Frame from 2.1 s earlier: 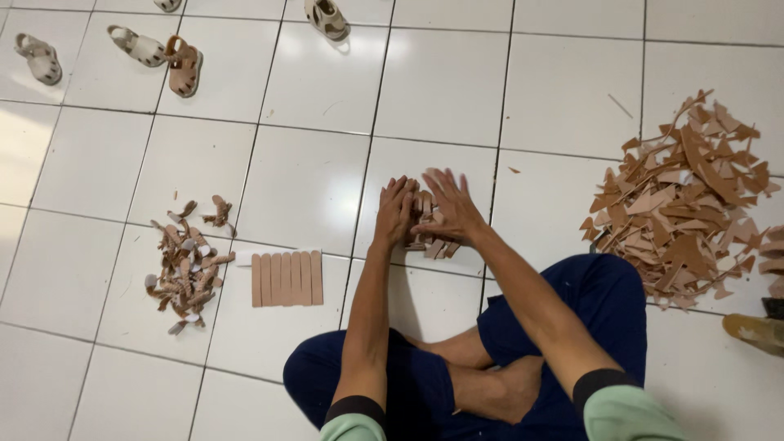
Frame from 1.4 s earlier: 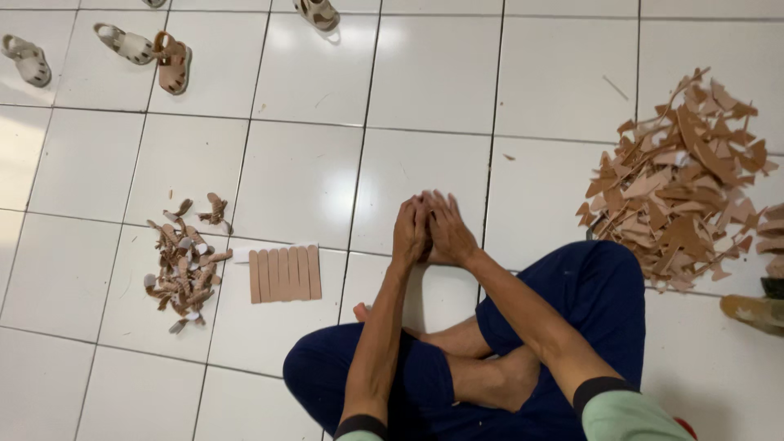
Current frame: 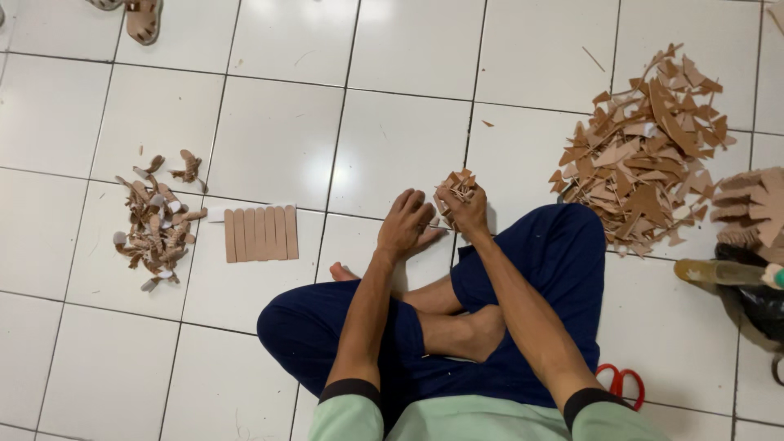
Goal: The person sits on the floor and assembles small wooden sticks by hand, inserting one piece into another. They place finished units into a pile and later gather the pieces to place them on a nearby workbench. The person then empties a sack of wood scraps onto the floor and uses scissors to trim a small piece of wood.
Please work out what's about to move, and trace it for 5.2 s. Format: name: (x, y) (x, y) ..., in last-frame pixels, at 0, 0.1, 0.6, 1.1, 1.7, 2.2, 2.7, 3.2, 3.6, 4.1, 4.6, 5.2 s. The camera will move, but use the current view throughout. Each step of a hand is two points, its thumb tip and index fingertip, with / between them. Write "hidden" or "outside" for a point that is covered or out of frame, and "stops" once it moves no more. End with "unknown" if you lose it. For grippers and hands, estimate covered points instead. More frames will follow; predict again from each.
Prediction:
bunch of small tan rectangular pieces: (457, 192) (458, 192) (475, 195) (490, 192) (498, 196) (476, 191) (466, 197) (458, 205) (445, 184) (265, 27) outside hidden
sheet of tan strips on white tape: (261, 233) (261, 233) (261, 233) (261, 233) (261, 233) (261, 233) (261, 233) (237, 239) (300, 219) (207, 138) outside hidden
left hand: (447, 228)/(431, 204) (446, 240)/(433, 221) (424, 185)/(418, 186) (449, 204)/(446, 192) (460, 186)/(453, 167) (396, 218)/(375, 221) (318, 196)/(298, 190) (293, 220)/(284, 212) (301, 215)/(292, 212) (151, 129)/(154, 129) outside unknown
right hand: (438, 187)/(441, 185) (438, 185)/(441, 186) (456, 181)/(454, 181) (474, 176)/(471, 177) (485, 175)/(481, 174) (459, 174)/(459, 171) (449, 180)/(450, 181) (442, 192)/(443, 191) (468, 141)/(424, 162) (239, 12)/(245, 30) outside unknown

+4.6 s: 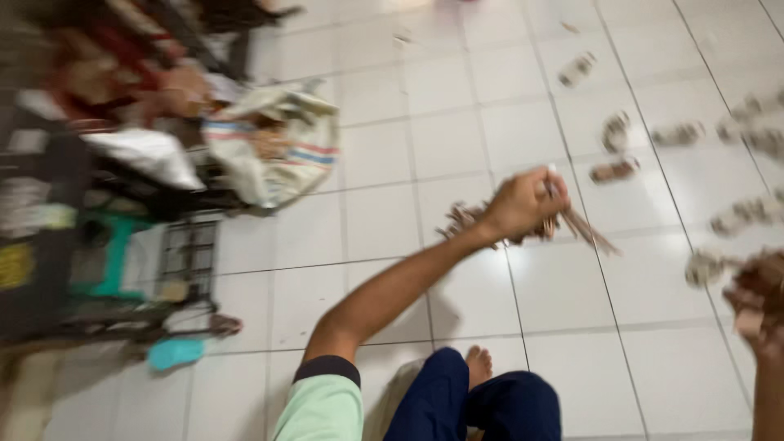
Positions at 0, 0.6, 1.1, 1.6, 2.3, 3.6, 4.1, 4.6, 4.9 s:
bunch of small tan rectangular pieces: (757, 292) (330, 187) (196, 140) (49, 48) outside outside stops
sheet of tan strips on white tape: (582, 225) (107, 81) outside outside outside outside stops
left hand: (569, 202)/(560, 195) (125, 121)/(96, 111) outside outside outside (111, 74)/(116, 65) (250, 316)/(263, 308) (315, 405)/(316, 389) outside
right hand: (764, 258)/(742, 261) (288, 135)/(283, 148) (124, 76)/(127, 93) outside outside (177, 164)/(209, 173) outside outside outside

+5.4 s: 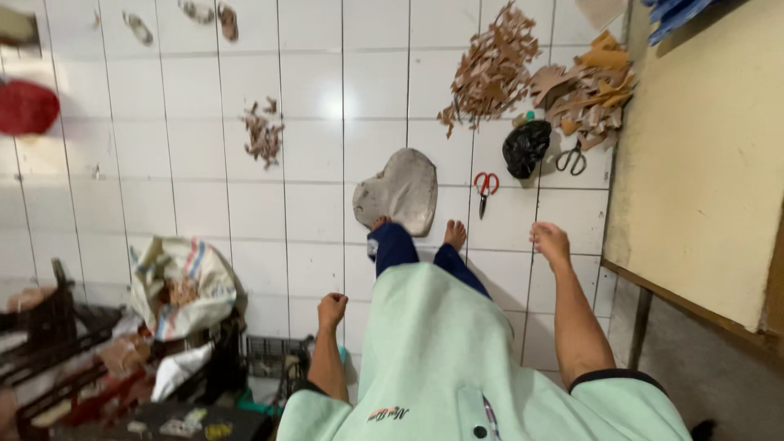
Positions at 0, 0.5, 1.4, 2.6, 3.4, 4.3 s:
white sack with red and blue stripes: (183, 288) (183, 288) (183, 288) (295, 231) (371, 164) (385, 161)
black plastic bag: (526, 147) (526, 147) (526, 147) (526, 147) (526, 147) (483, 140)
left hand: (353, 285)/(347, 286) (359, 283)/(354, 281) (241, 316)/(242, 317) (329, 236)/(325, 217) (355, 203)/(358, 194) (400, 222)/(403, 210)
right hand: (528, 217)/(525, 215) (488, 226)/(485, 229) (348, 238)/(354, 233) (330, 213)/(334, 213) (431, 163)/(425, 157) (458, 150)/(459, 145)

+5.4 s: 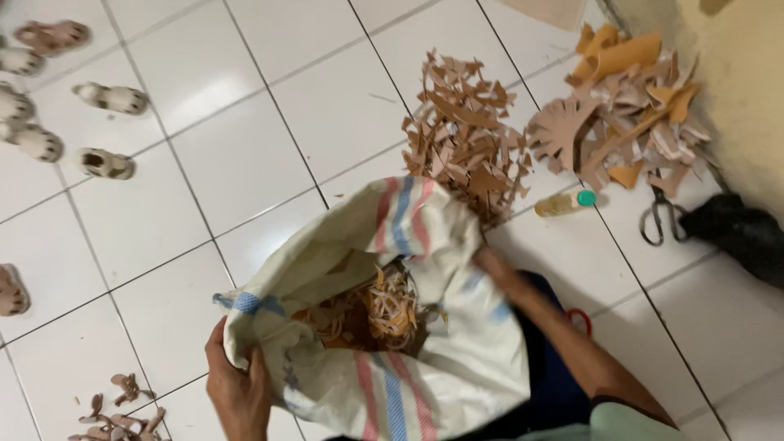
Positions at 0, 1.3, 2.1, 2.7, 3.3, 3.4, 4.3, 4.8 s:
white sack with red and blue stripes: (380, 312) (355, 311) (255, 348) (254, 355) stops
pile of small tan offcut scraps: (466, 137) (466, 137) (466, 137) (442, 152) (430, 187) (431, 199) (440, 245) (442, 249)
left hand: (250, 344)/(226, 323) (209, 344)/(226, 356) outside (398, 274)/(368, 260) (429, 196)/(399, 187) (428, 205)/(422, 189) (227, 370)/(204, 376) (447, 276)/(431, 262)
right hand: (463, 265)/(457, 256) (377, 346)/(364, 310) (417, 269)/(455, 235) (446, 141)/(467, 120) (423, 183)/(418, 170) (426, 197)/(419, 180) (291, 331)/(282, 316) (445, 255)/(470, 229)

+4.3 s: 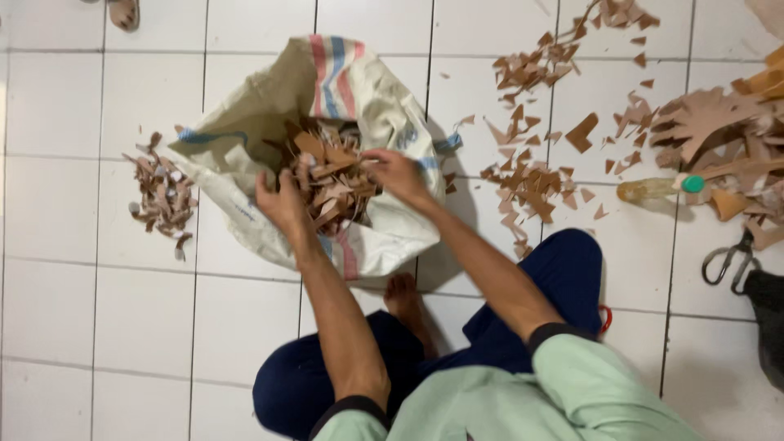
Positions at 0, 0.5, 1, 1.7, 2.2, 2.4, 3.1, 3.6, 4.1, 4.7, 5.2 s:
pile of small tan offcut scraps: (534, 153) (520, 174) (521, 159) (526, 135) (517, 138) (506, 164) stops
flat tan L-shaped piece: (581, 132) (581, 132) (581, 132) (581, 132) (581, 132) (581, 132) (581, 132) (581, 132) (581, 132) (545, 177) (503, 181)
left hand: (288, 161)/(266, 158) (510, 200)/(502, 179) (478, 175)/(468, 154) (441, 85)/(401, 86) (460, 75)/(433, 59) (473, 85)/(447, 65) (438, 79)/(404, 69) (425, 102)/(415, 93) (475, 110)/(470, 88) (488, 158)/(487, 150) (494, 196)/(490, 176)
right hand: (361, 155)/(358, 141) (517, 183)/(553, 174) (552, 154)/(584, 139) (623, 66)/(653, 55) (542, 39)/(540, 29) (520, 73)/(511, 60) (588, 55)/(608, 35) (588, 94)/(615, 78) (576, 109)/(589, 101) (550, 159)/(547, 148) (557, 203)/(583, 189)

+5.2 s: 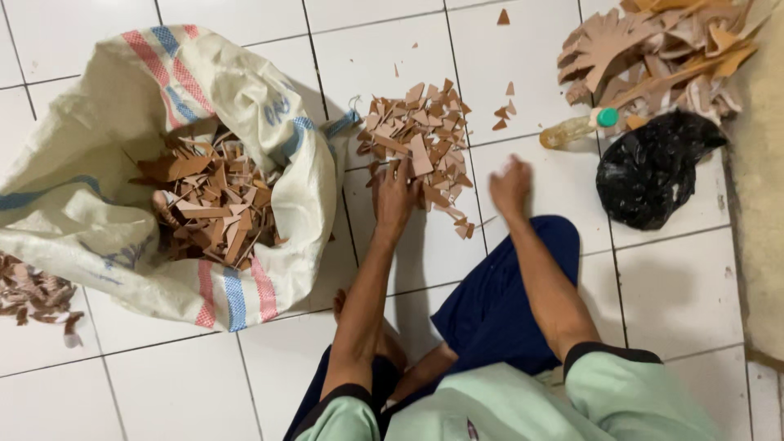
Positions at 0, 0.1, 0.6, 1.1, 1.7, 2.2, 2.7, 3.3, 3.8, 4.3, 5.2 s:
pile of small tan offcut scraps: (416, 137) (416, 137) (416, 145) (432, 152) stops
red-handled scissors: hidden hidden (580, 282) (589, 294) (599, 307) (594, 311) (552, 301) (558, 293) (557, 283) (551, 295) (527, 269)
flat tan L-shaped piece: (420, 156) (416, 156) (347, 221) (392, 217) (411, 198) (470, 197) (490, 204) (515, 218) (474, 183) (459, 189) (443, 244)
left hand: (415, 175)/(405, 154) (415, 175)/(404, 162) (362, 232)/(353, 237) (386, 224)/(384, 221) (408, 212)/(403, 201) (473, 213)/(465, 192) (492, 223)/(478, 194) (513, 234)/(502, 201) (465, 196)/(448, 176) (470, 198)/(460, 191) (446, 266)/(439, 244)
right hand: (481, 165)/(502, 145) (446, 178)/(470, 145) (432, 213)/(436, 180) (579, 259)/(578, 246) (579, 303)/(614, 292) (569, 278)/(562, 276) (515, 278)/(503, 265) (521, 268)/(515, 264) (526, 251)/(519, 262) (513, 262)/(502, 254) (485, 235)/(488, 223)

